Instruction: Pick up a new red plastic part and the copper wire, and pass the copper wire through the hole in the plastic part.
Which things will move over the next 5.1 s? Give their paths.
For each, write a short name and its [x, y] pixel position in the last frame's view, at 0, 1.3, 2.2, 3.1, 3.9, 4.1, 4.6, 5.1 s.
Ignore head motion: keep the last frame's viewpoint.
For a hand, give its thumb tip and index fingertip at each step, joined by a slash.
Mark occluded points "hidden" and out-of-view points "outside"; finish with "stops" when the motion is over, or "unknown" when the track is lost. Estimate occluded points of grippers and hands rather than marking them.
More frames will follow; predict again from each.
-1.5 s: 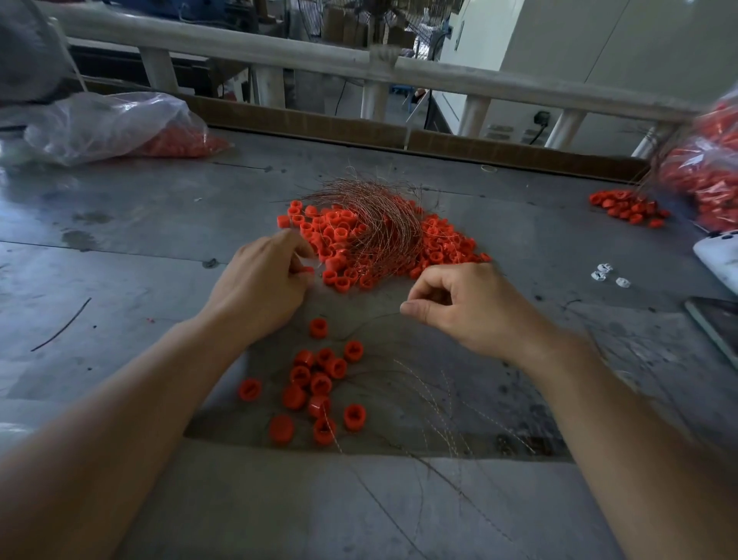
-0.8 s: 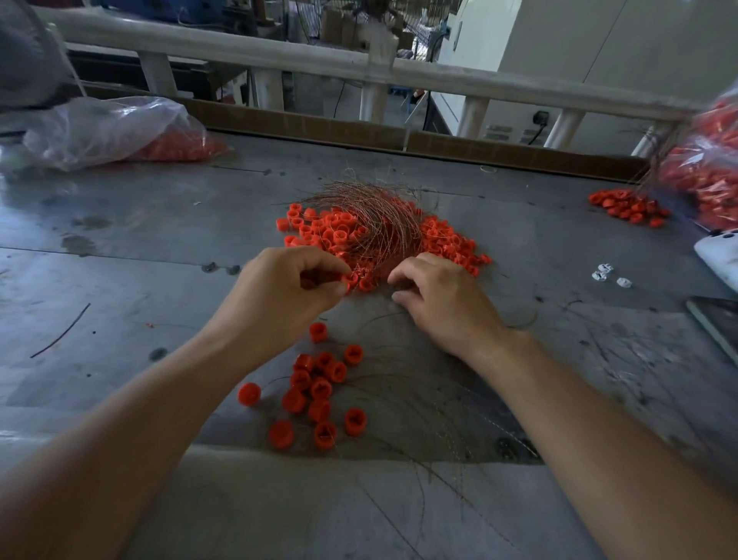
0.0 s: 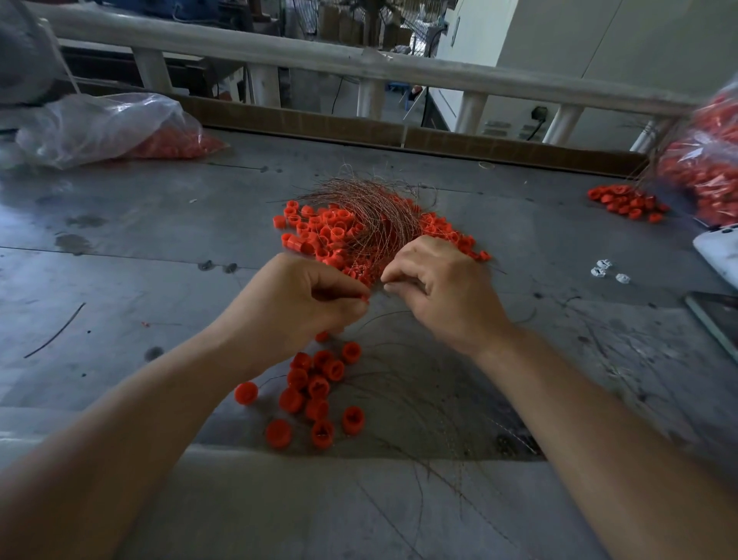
red plastic cap: [362, 298] [366, 267] [373, 269] [370, 268] [370, 269] [368, 267] [370, 269] [374, 279]
thin copper wire: [379, 284] [397, 261] [389, 270] [389, 275] [401, 315] [402, 315] [400, 314] [408, 314]
small red plastic insert: hidden hidden hidden hidden hidden hidden [446, 271] [441, 254]
left hand: [368, 309]/[380, 296] [352, 293]/[381, 263] [353, 290]/[387, 258] [355, 284]/[382, 259] [357, 287]/[384, 266] [354, 284]/[381, 263] [357, 284]/[383, 263] [366, 290]/[389, 273]
right hand: [388, 283]/[385, 281] [403, 245]/[405, 255] [390, 273]/[390, 280] [391, 276]/[386, 283] [445, 229]/[454, 245] [439, 264]/[441, 272] [441, 269]/[436, 255] [424, 262]/[438, 244]

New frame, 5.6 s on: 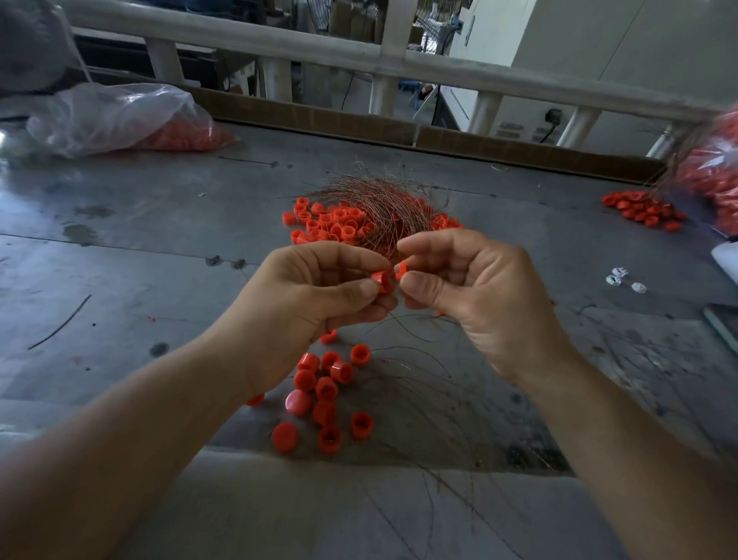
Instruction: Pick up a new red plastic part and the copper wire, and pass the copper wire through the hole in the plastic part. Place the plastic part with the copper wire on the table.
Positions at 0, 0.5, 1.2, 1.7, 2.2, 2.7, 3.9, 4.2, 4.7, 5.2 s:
red plastic cap: [381, 282] [378, 284] [378, 284] [380, 289] [383, 293] [382, 296] [374, 312] [349, 276] hidden hidden
thin copper wire: [409, 326] [405, 334] [403, 336] [406, 336] [406, 340] [409, 346] [391, 304] [386, 292] [387, 299] [386, 350]
small red plastic insert: [401, 272] [385, 283] [384, 283] [387, 289] hidden hidden hidden hidden hidden hidden
left hand: [375, 297]/[397, 278] [376, 301]/[388, 279] [377, 299]/[389, 280] [379, 306]/[392, 282] [380, 312]/[403, 291] [381, 317]/[405, 294] [401, 296]/[405, 247] [354, 259]/[387, 215] [357, 306]/[365, 285] [379, 359]/[378, 351]
right hand: [401, 283]/[394, 249] [377, 297]/[375, 265] [375, 292]/[376, 250] [379, 298]/[380, 268] [379, 299]/[378, 277] [377, 308]/[377, 274] [364, 308]/[353, 254] [377, 294]/[361, 284] [395, 305]/[393, 306] [386, 362]/[386, 360]

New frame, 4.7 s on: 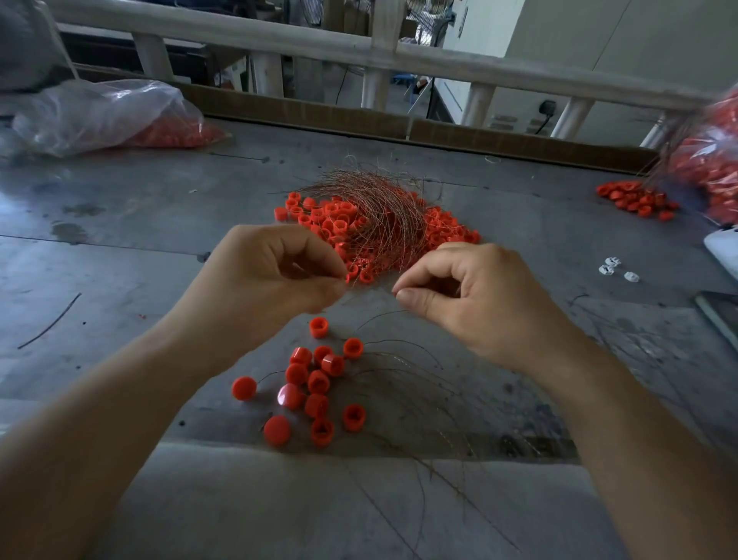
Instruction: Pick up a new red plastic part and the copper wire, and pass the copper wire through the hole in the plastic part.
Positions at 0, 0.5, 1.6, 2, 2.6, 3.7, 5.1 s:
red plastic cap: hidden hidden [319, 264] [328, 266] [346, 271] [368, 268] [357, 247]
thin copper wire: [378, 291] [379, 343] hidden hidden hidden hidden hidden
thin copper wire: hidden hidden hidden hidden [387, 272] [389, 257] [406, 246]
left hand: [348, 299]/[355, 277] [371, 351]/[371, 343] [326, 268]/[330, 261] [332, 270]/[340, 256] [356, 282]/[366, 266] [373, 291]/[384, 258] [356, 273]/[381, 239]
right hand: [387, 297]/[384, 298] [379, 355]/[379, 353] [405, 280]/[413, 289] [390, 289]/[383, 284] [394, 272]/[389, 267] [381, 262]/[371, 231] [409, 239]/[414, 253]

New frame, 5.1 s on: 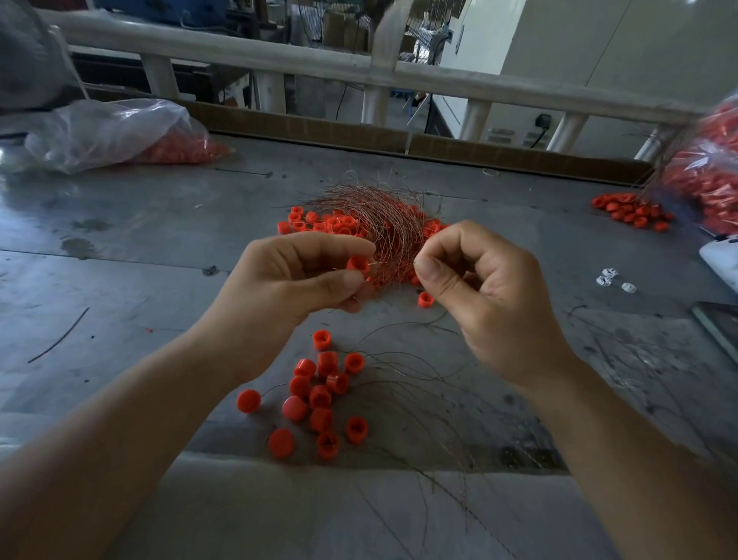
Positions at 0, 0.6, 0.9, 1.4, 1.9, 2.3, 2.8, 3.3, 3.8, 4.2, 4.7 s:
red plastic cap: [359, 264] [371, 275] [376, 274] [373, 272] [382, 289] [377, 285] [379, 287] [381, 297] [375, 289] stops
thin copper wire: [406, 263] [396, 279] [400, 278] [398, 281] [400, 310] [421, 324] [418, 327] [424, 328] [414, 321] hidden hidden
small red plastic insert: hidden hidden hidden hidden hidden hidden [431, 279] [434, 251] [396, 277] [379, 287] [378, 288]
left hand: [358, 290]/[382, 256] [365, 300]/[395, 267] [367, 295]/[393, 258] [358, 294]/[391, 258] [369, 309]/[399, 280] [363, 304]/[395, 276] [367, 306]/[398, 278] [369, 316]/[403, 292] [366, 306]/[386, 287] [367, 306]/[395, 283] [367, 303]/[386, 279]
right hand: [410, 256]/[414, 270] [394, 276]/[402, 294] [405, 274]/[405, 292] [406, 277]/[402, 292] [377, 304]/[380, 311] [463, 263]/[458, 265] [430, 275]/[433, 278] [429, 261]/[426, 241] [393, 291]/[385, 260] [371, 301]/[365, 267] [373, 299]/[370, 262]

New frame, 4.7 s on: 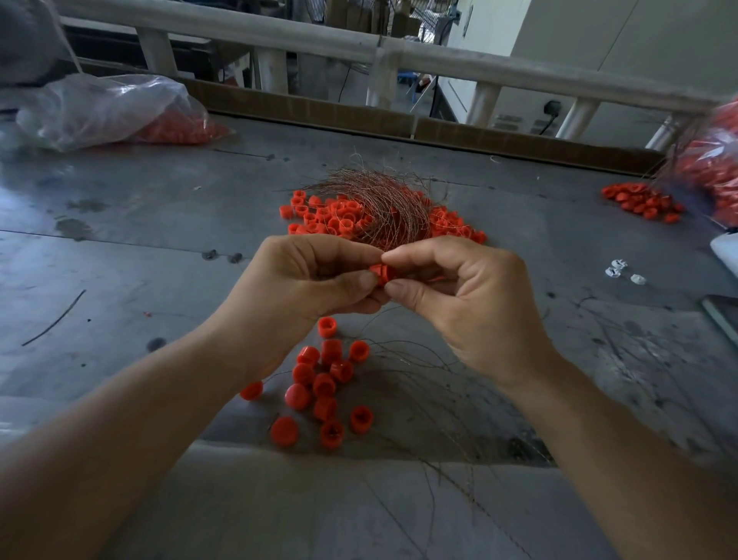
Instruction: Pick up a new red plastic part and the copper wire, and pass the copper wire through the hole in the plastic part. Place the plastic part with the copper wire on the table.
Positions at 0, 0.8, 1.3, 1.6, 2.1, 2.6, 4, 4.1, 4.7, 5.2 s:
red plastic cap: [378, 274] [379, 279] [382, 286] [387, 296] [390, 301] [388, 300] hidden hidden [331, 361] [322, 366]
thin copper wire: hidden hidden hidden hidden hidden hidden [381, 291] [383, 296] [375, 369] hidden
left hand: [374, 289]/[394, 264] [375, 294]/[396, 281] [379, 303]/[399, 286] [380, 313]/[405, 299] [411, 326]/[405, 243] [407, 324]/[405, 229] [378, 317]/[379, 258] [369, 343]/[379, 270] [338, 282]/[344, 277] [345, 281]/[350, 261]
right hand: [379, 285]/[378, 246] [377, 283]/[373, 256] [378, 297]/[377, 252] [377, 309]/[383, 284] [371, 301]/[367, 299] [375, 305]/[365, 304] [384, 283]/[369, 287] [386, 290]/[379, 293] [366, 374]/[376, 372] [369, 337]/[385, 340]

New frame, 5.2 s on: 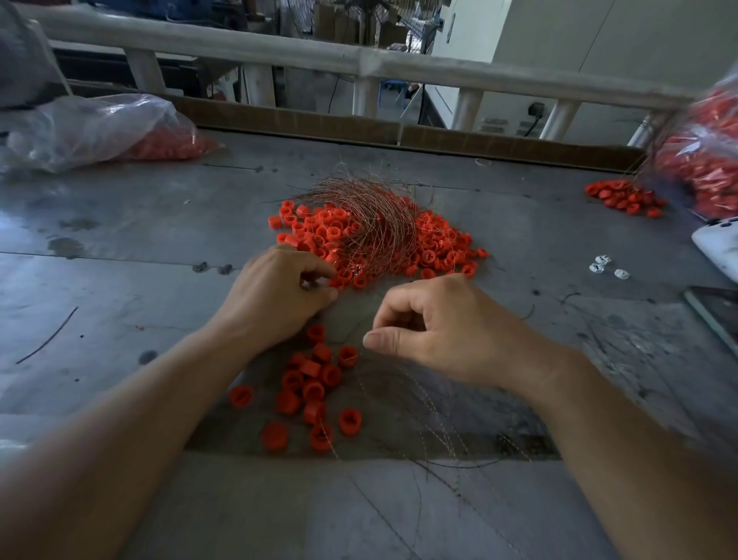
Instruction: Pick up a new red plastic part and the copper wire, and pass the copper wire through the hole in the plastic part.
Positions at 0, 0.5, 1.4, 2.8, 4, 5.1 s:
red plastic cap: [334, 282] [334, 279] [390, 313] [366, 271] [363, 268] [366, 263]
thin copper wire: hidden hidden [378, 275] [387, 253] [385, 259] [386, 270]
left hand: [333, 285]/[337, 267] [340, 281]/[337, 275] [402, 323]/[406, 311] [367, 303]/[382, 261] [364, 296]/[387, 258] [373, 297]/[387, 249]
right hand: [353, 338]/[370, 341] [365, 321]/[381, 328] [380, 290]/[367, 281] [393, 252]/[395, 246] [384, 256]/[390, 258] [384, 273]/[383, 272]

